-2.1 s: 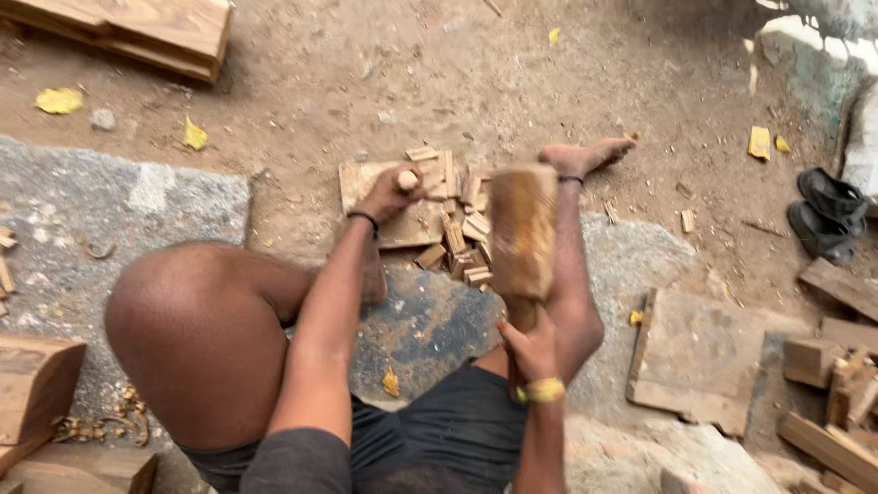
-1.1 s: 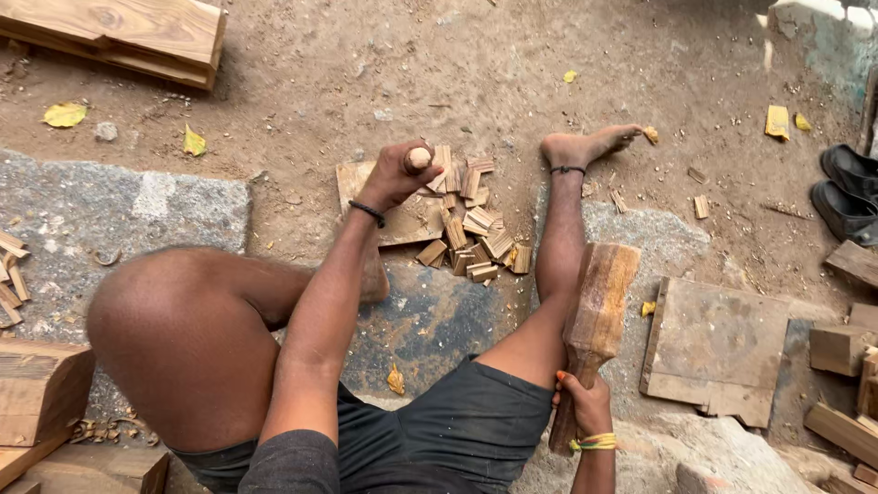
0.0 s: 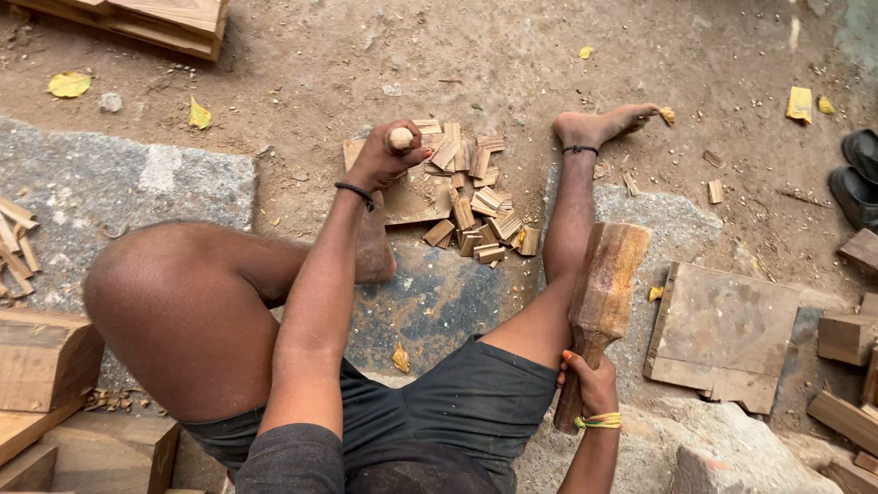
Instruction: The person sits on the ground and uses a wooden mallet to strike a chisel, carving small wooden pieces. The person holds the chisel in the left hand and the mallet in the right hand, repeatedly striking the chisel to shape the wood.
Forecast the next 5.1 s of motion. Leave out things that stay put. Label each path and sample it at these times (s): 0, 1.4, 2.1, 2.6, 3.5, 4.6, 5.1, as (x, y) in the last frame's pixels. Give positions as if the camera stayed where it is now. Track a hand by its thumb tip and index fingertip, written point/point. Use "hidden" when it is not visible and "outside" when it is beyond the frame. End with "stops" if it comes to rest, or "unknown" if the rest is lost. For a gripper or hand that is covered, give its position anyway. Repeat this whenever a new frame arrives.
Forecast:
wooden mallet: (604, 309) (463, 155) (775, 277) (449, 150) (450, 176) (534, 244) (591, 254)
wooden-handled chisel: (399, 143) (408, 144) (418, 150) hidden hidden (398, 140) (423, 153)
left hand: (431, 154)/(417, 149) (438, 155)/(438, 148) (445, 161)/(431, 154) (425, 168)/(423, 154) (421, 169)/(419, 165) (427, 146)/(411, 139) (449, 166)/(435, 159)
right hand: (568, 354)/(569, 358) (497, 236)/(516, 230) (679, 249)/(711, 232) (477, 249)/(503, 224) (472, 272)/(492, 254) (484, 310)/(485, 312) (512, 316)/(521, 313)

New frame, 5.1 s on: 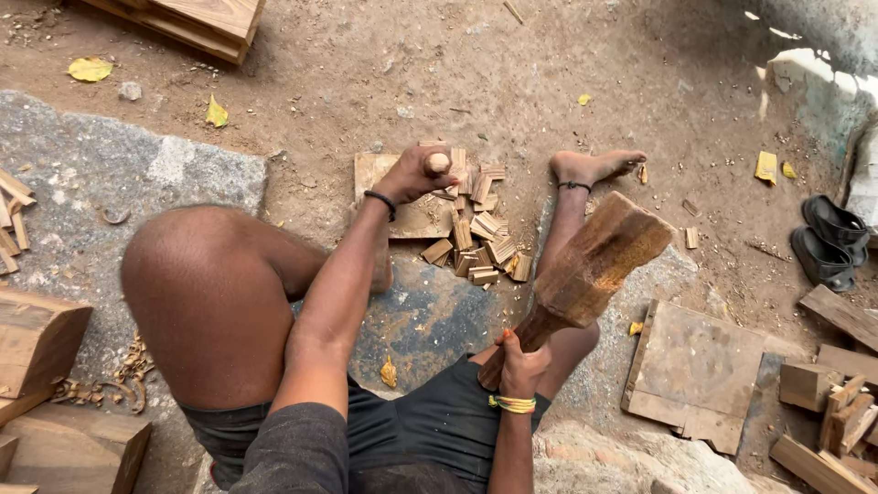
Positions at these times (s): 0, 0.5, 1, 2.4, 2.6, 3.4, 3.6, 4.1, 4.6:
wooden mallet: (587, 277) (582, 276) (580, 273) (751, 293) (733, 258) (554, 234) (612, 270) (604, 263) (584, 256)
wooden-handled chisel: (436, 167) (435, 158) (425, 152) (428, 160) (428, 162) (397, 156) (412, 147) (428, 159) (421, 156)
left hand: (459, 182)/(447, 175) (456, 173)/(443, 165) (450, 167)/(439, 158) (450, 173)/(438, 164) (450, 173)/(438, 163) (426, 171)/(414, 162) (436, 159)/(424, 149) (449, 171)/(437, 163) (442, 170)/(431, 160)
right hand: (509, 330)/(517, 329) (508, 332)/(519, 333) (506, 328)/(520, 328) (716, 279)/(745, 266) (701, 248)/(722, 237) (518, 308)/(542, 300) (544, 328)/(555, 327) (542, 322)/(550, 323) (533, 320)/(543, 323)

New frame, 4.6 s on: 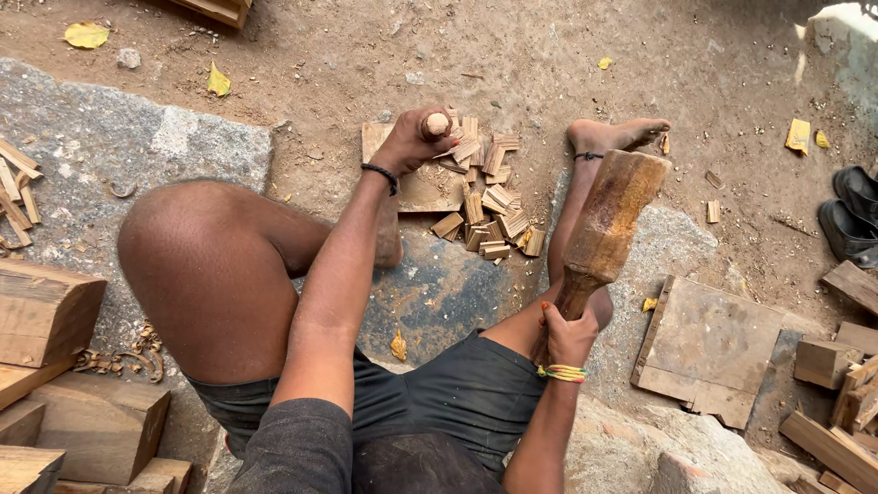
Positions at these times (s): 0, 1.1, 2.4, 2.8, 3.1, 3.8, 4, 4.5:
wooden mallet: (605, 236) (754, 212) (620, 284) (620, 280) (624, 282) (620, 279) (623, 278) (616, 278)
wooden-handled chisel: (435, 128) (442, 134) (427, 122) (429, 126) (441, 134) (420, 128) (419, 130) (412, 131)
left hand: (457, 143)/(446, 131) (459, 148)/(448, 137) (451, 140)/(437, 130) (455, 146)/(443, 137) (463, 146)/(451, 137) (443, 147)/(432, 137) stops
right hand: (549, 301)/(559, 305) (601, 207)/(636, 199) (575, 340)/(577, 341) stops

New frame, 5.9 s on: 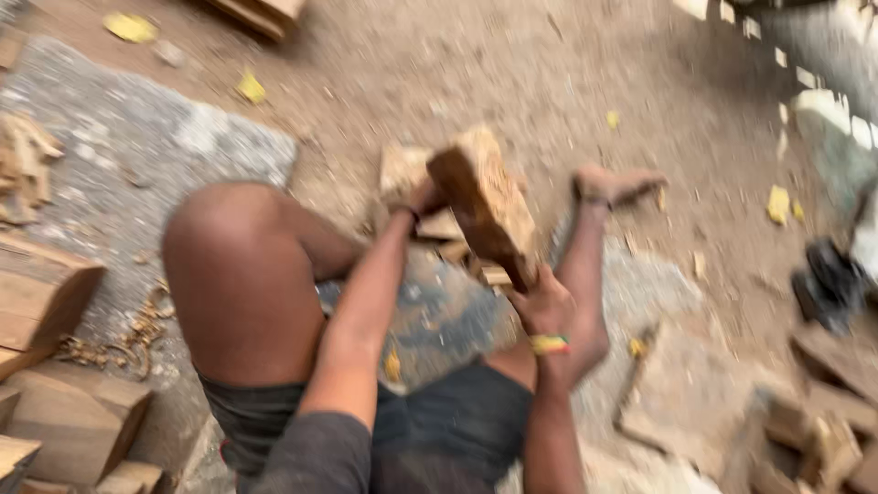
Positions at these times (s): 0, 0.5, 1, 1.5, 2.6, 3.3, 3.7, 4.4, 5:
wooden mallet: (487, 206) (606, 260) (609, 267) (589, 258) (800, 345) (467, 179) (576, 253) (618, 301) (608, 296)
wooden-handled chisel: hidden (442, 149) (446, 157) (447, 153) (445, 155) (433, 156) (425, 157) (444, 155) (445, 155)
left hand: (466, 184)/(459, 173) (462, 166)/(452, 156) (466, 177)/(457, 165) (466, 173)/(457, 159) (464, 174)/(455, 162) (453, 188)/(440, 186) (452, 176)/(441, 168) (464, 173)/(459, 159) (462, 176)/(457, 156)
right hand: (505, 276)/(529, 264) (543, 317)/(545, 322) (547, 315)/(548, 316) (538, 314)/(548, 312) (813, 341)/(817, 333) (530, 264)/(549, 247) (536, 324)/(549, 323) (564, 350)/(565, 350) (560, 347)/(560, 347)

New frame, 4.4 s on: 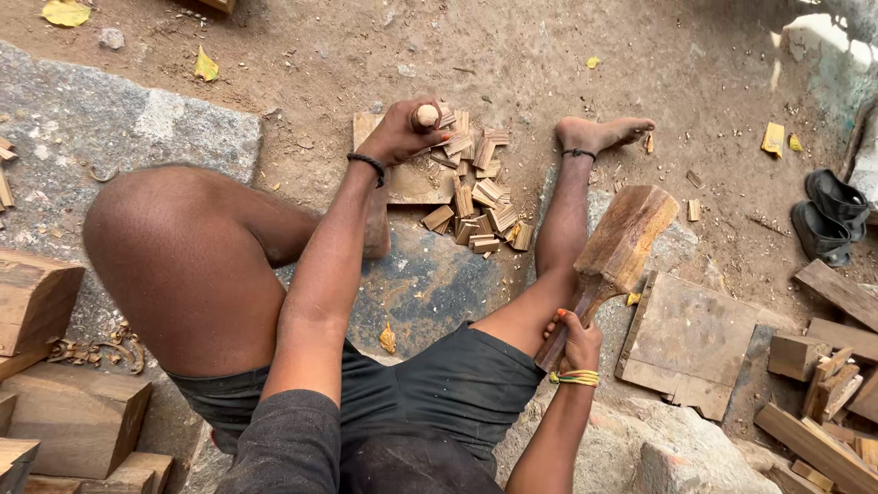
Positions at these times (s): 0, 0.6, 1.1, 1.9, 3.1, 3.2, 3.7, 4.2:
wooden mallet: (616, 258) (606, 254) (584, 243) (570, 233) (445, 154) (457, 156) (583, 252) (608, 296)
wooden-handled chisel: (425, 119) (426, 119) (395, 118) (411, 120) hidden hidden (405, 133) (418, 121)
left hand: (447, 137)/(441, 122) (446, 140)/(439, 119) (426, 134)/(414, 123) (437, 138)/(425, 129) (435, 150)/(432, 132) (436, 152)/(435, 137) (428, 164)/(425, 144) (442, 138)/(428, 129)
right hand: (563, 311)/(564, 312) (559, 309)/(559, 309) (547, 307)/(551, 309) (540, 303)/(547, 304) (500, 235)/(522, 219) (484, 251)/(509, 231) (536, 329)/(542, 331) (560, 345)/(556, 345)

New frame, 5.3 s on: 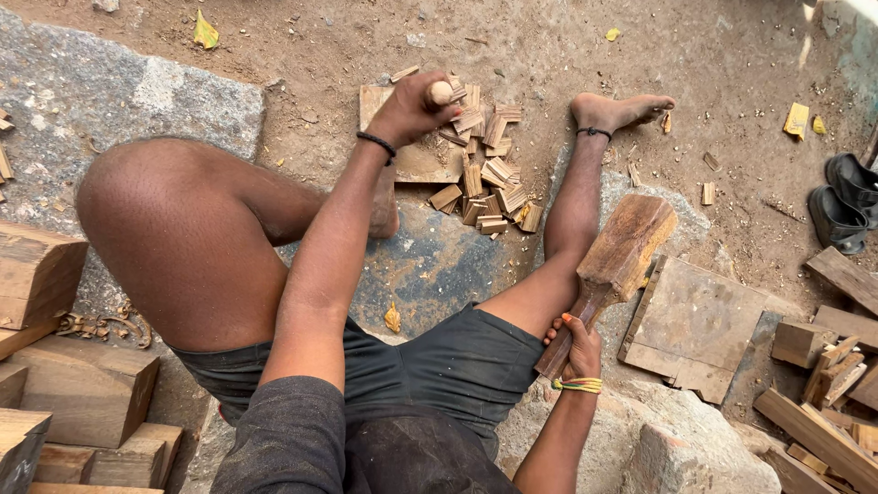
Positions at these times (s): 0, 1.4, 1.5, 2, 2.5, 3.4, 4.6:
wooden mallet: (616, 266) (606, 261) (607, 260) (601, 253) (593, 249) (780, 202) (582, 97)
wooden-handled chisel: (439, 96) (409, 101) (412, 101) (427, 102) (433, 108) (435, 97) (432, 100)
left hand: (460, 111)/(448, 101) (436, 122)/(420, 111) (438, 120)/(424, 111) (449, 123)/(436, 109) (452, 127)/(439, 113) (452, 120)/(442, 102) (449, 120)/(442, 96)
right hand: (569, 316)/(564, 316) (560, 313)/(557, 314) (559, 313)/(557, 314) (557, 309)/(556, 311) (552, 309)/(551, 311) (680, 201)/(710, 196) (529, 196)/(564, 177)

